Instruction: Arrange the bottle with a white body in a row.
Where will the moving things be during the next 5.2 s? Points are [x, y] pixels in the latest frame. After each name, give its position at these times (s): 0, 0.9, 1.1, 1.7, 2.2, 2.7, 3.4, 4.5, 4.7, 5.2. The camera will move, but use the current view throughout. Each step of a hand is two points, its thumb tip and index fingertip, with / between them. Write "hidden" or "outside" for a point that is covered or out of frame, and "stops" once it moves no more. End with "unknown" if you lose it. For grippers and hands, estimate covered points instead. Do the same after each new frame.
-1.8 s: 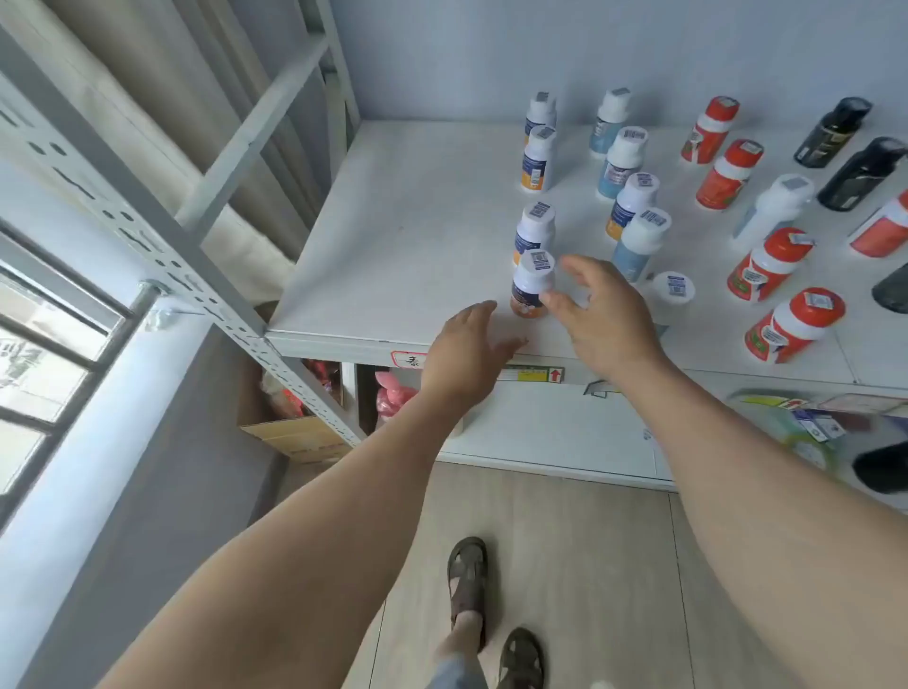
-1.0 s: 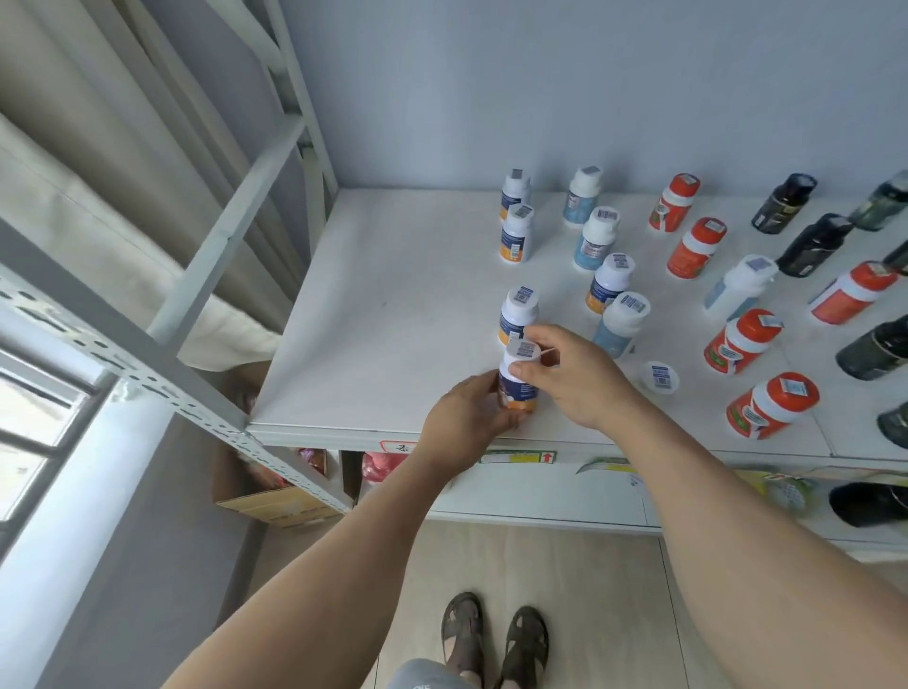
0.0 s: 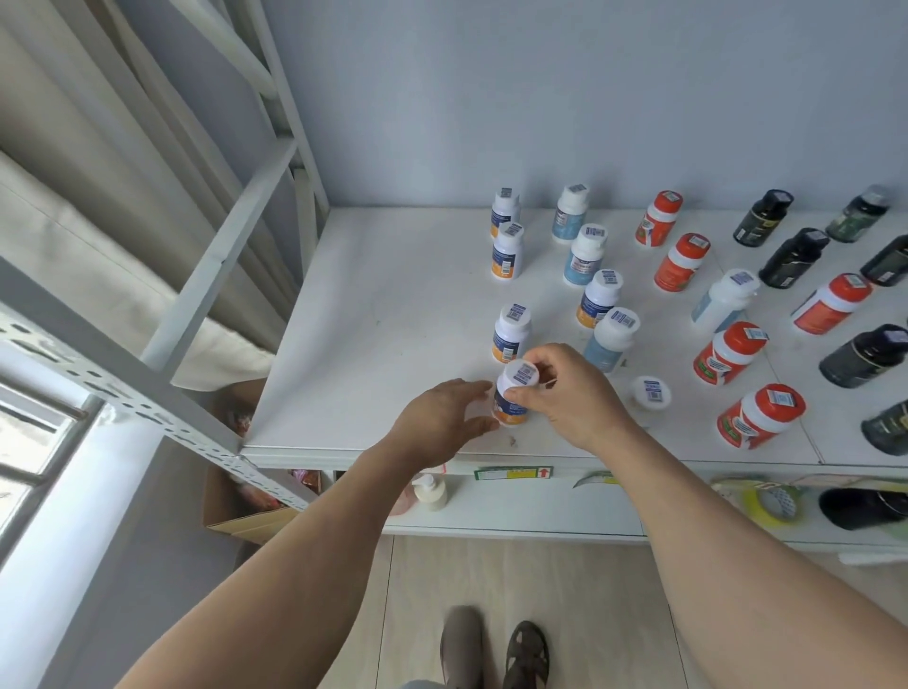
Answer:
left hand: [493, 416]/[487, 382] [498, 356]/[485, 324] [513, 350]/[509, 327] [500, 347]/[497, 330] [486, 338]/[483, 314] [488, 284]/[481, 266] [512, 260]/[510, 246] [488, 266]/[479, 246] [487, 249]/[478, 231] [498, 223]/[485, 209]
right hand: [506, 392]/[520, 368] [509, 321]/[510, 292] [508, 309]/[509, 287] [500, 306]/[503, 289] [512, 327]/[507, 298] [516, 242]/[521, 218] [507, 230]/[505, 216] [504, 250]/[507, 223] [505, 216]/[512, 196] [502, 202]/[505, 184]

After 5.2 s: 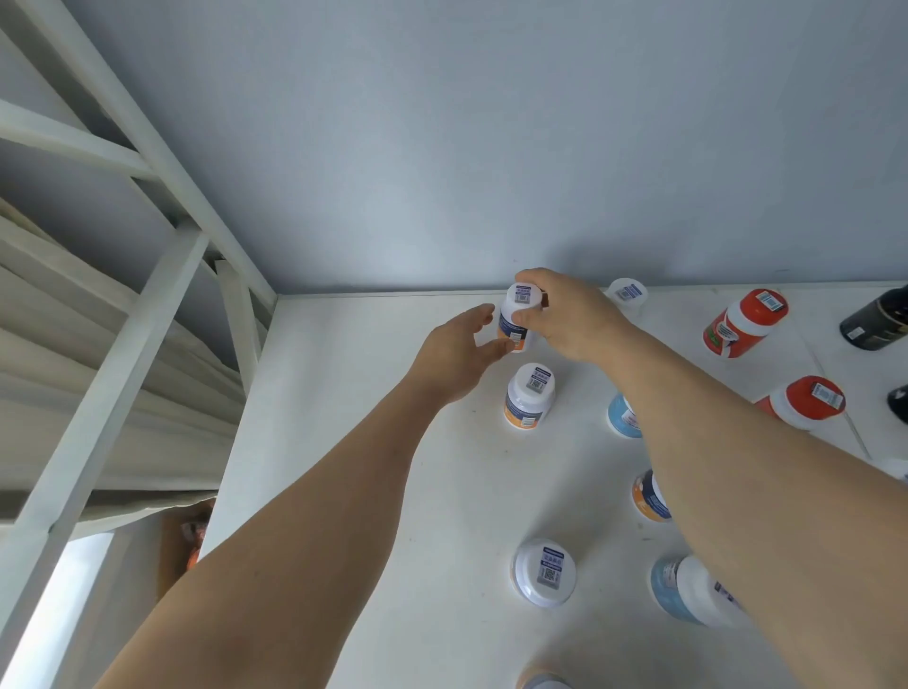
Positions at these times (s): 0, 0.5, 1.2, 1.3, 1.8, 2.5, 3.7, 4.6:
left hand: [509, 338]/[489, 305] [530, 321]/[532, 305] [499, 331]/[487, 308] [494, 336]/[486, 314] [495, 340]/[494, 331] [639, 644]/[624, 588] outside outside
right hand: [515, 310]/[517, 277] [521, 280]/[528, 274] [518, 308]/[522, 276] [516, 314]/[518, 281] [546, 324]/[540, 306] [696, 622]/[672, 560] outside outside

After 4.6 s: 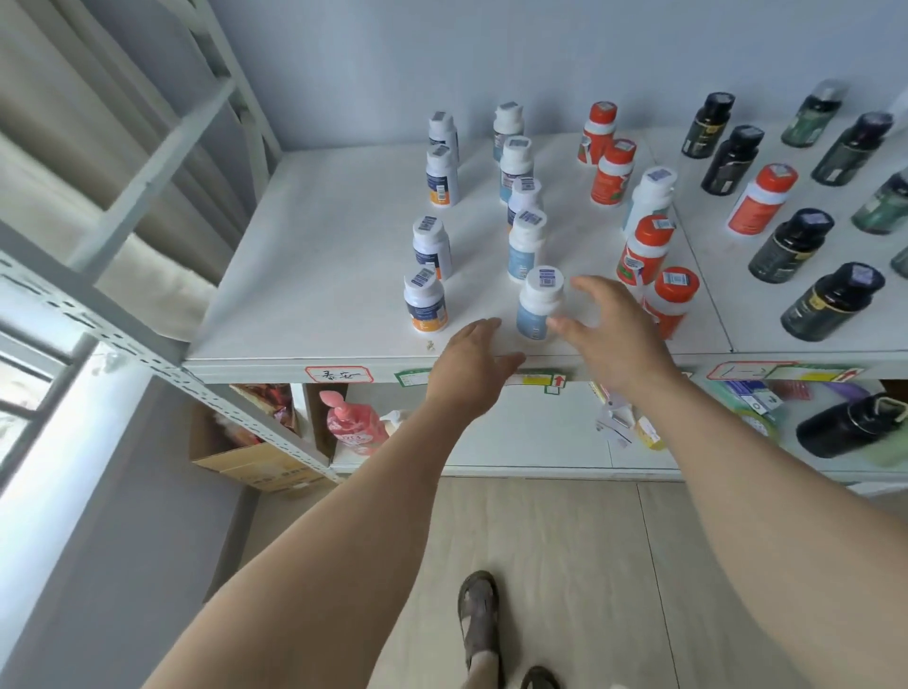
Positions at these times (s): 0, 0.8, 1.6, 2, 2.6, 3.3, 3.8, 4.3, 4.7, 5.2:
white bottle with light blue label: [526, 244] [526, 244] [526, 244] [526, 244] [527, 245] [527, 212] [526, 236] [525, 250] stops
left hand: [518, 350]/[493, 316] [533, 324]/[533, 305] [522, 326]/[514, 295] [516, 301]/[503, 272] [507, 242]/[495, 213] [519, 217]/[523, 207] [507, 235]/[510, 211] [504, 228]/[509, 197] [500, 196]/[499, 168] [512, 197]/[514, 186]
right hand: [551, 316]/[573, 277] [528, 272]/[536, 253] [535, 295]/[533, 262] [533, 259]/[541, 228] [518, 234]/[519, 204] [520, 168]/[523, 160] [523, 215]/[524, 185] [524, 240]/[524, 198] [524, 199]/[526, 170] [519, 162]/[521, 153]

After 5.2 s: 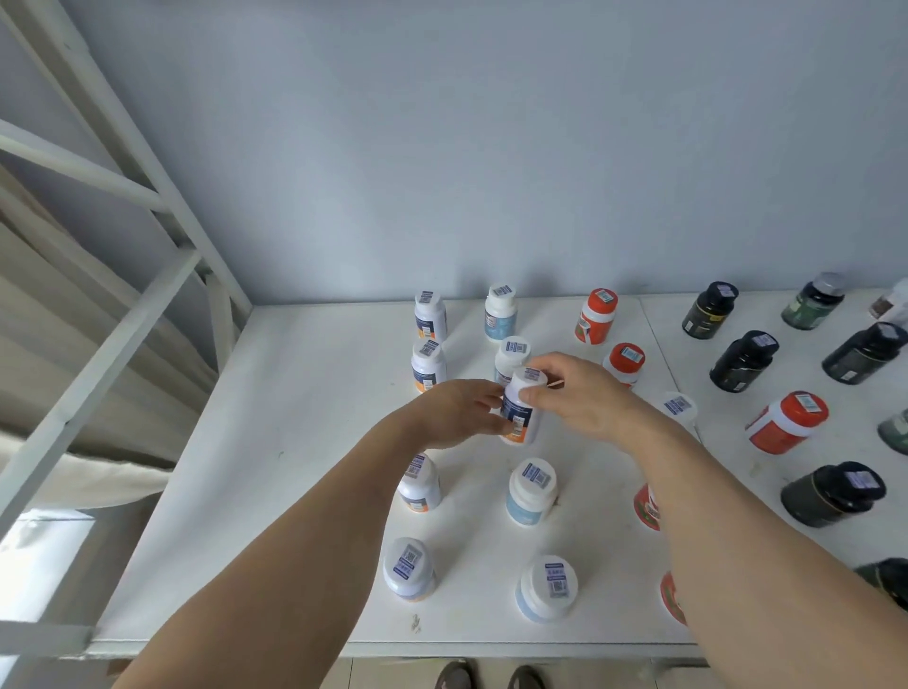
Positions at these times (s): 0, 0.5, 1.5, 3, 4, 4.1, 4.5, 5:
white bottle with navy and orange label: [521, 406] [521, 399] [441, 398] [423, 421] stops
left hand: [512, 426]/[512, 398] [519, 416]/[526, 400] [404, 395]/[408, 380] [495, 364]/[493, 324] [509, 351]/[515, 334] [508, 352]/[514, 334] [492, 348]/[495, 325] [484, 319]/[487, 299]
right hand: [519, 389]/[521, 369] [518, 368]/[519, 355] [434, 397]/[438, 371] [508, 356]/[513, 333] [501, 324]/[517, 314] [502, 325]/[518, 313] [501, 362]/[515, 339] [501, 312]/[523, 299]

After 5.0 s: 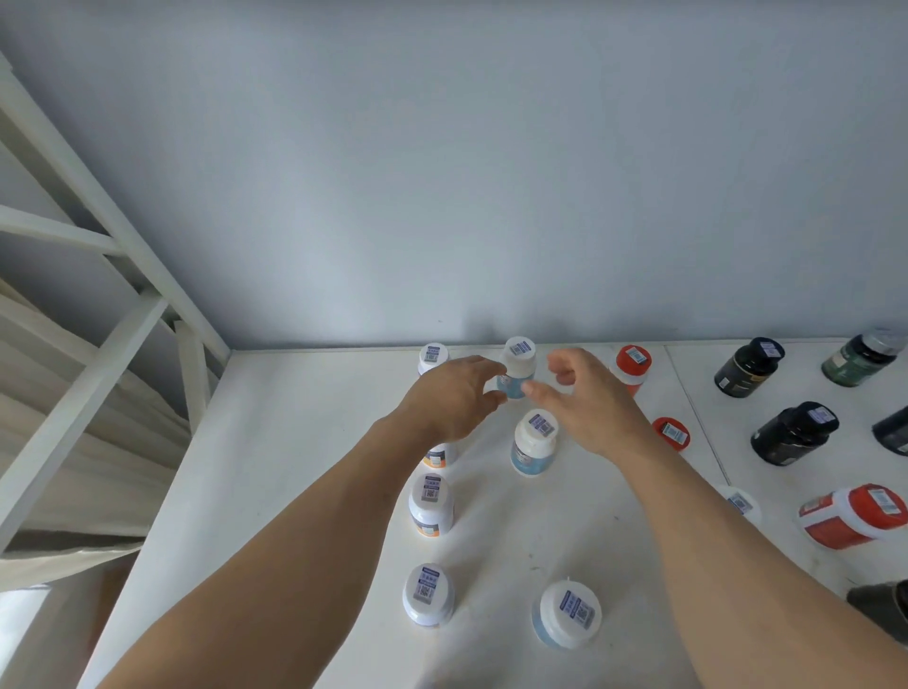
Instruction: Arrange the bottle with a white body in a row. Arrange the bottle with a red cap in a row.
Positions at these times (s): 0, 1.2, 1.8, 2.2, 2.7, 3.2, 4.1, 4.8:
white bottle with light blue label: [516, 367] [536, 354] [524, 360] [519, 369] [526, 374] stops
left hand: [502, 387]/[503, 360] [529, 363]/[540, 343] [507, 359]/[504, 343] [496, 366]/[494, 356] [527, 367]/[525, 348] [606, 507]/[585, 476] outside outside
right hand: [523, 383]/[546, 362] [520, 329]/[542, 327] [511, 355]/[529, 339] [505, 371]/[523, 349] [544, 387]/[549, 363] [628, 514]/[628, 475] outside outside

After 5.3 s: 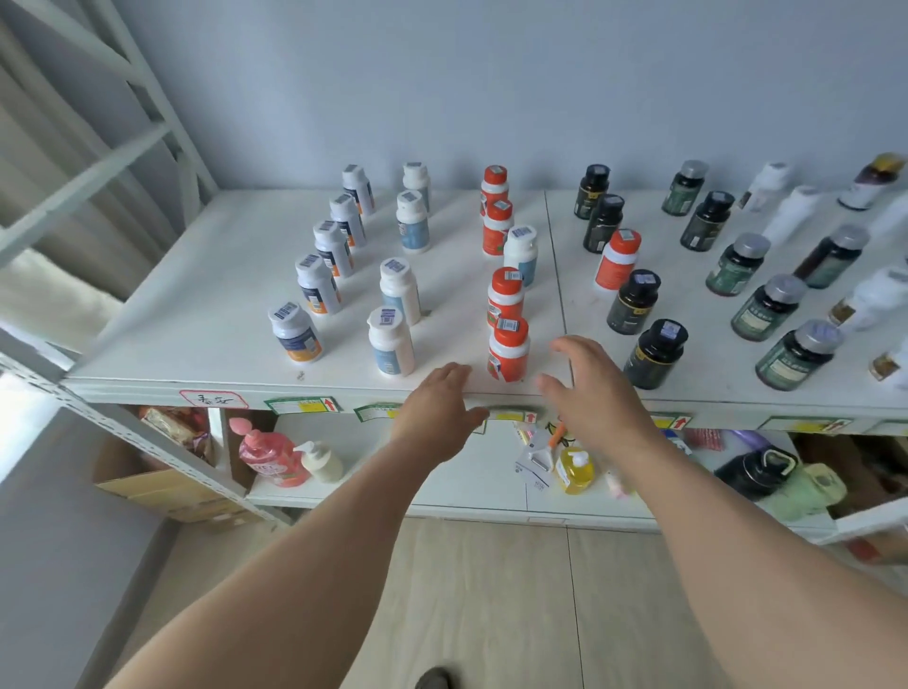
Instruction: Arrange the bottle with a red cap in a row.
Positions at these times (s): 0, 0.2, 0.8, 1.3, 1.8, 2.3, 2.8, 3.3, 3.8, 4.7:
left hand: [484, 405]/[464, 360] [508, 388]/[485, 347] [500, 364]/[502, 345] [501, 360]/[510, 346] [490, 360]/[488, 342] [477, 333]/[475, 311] [481, 284]/[473, 262] [499, 285]/[499, 273] [490, 271]/[501, 258] [477, 280]/[489, 253]
right hand: [538, 372]/[552, 339] [514, 340]/[525, 296] [495, 320]/[505, 293] [493, 315]/[513, 298] [488, 338]/[510, 314] [477, 334]/[510, 308] [494, 288]/[504, 263] [490, 257]/[504, 239] [482, 241]/[504, 237] [476, 289]/[503, 270]

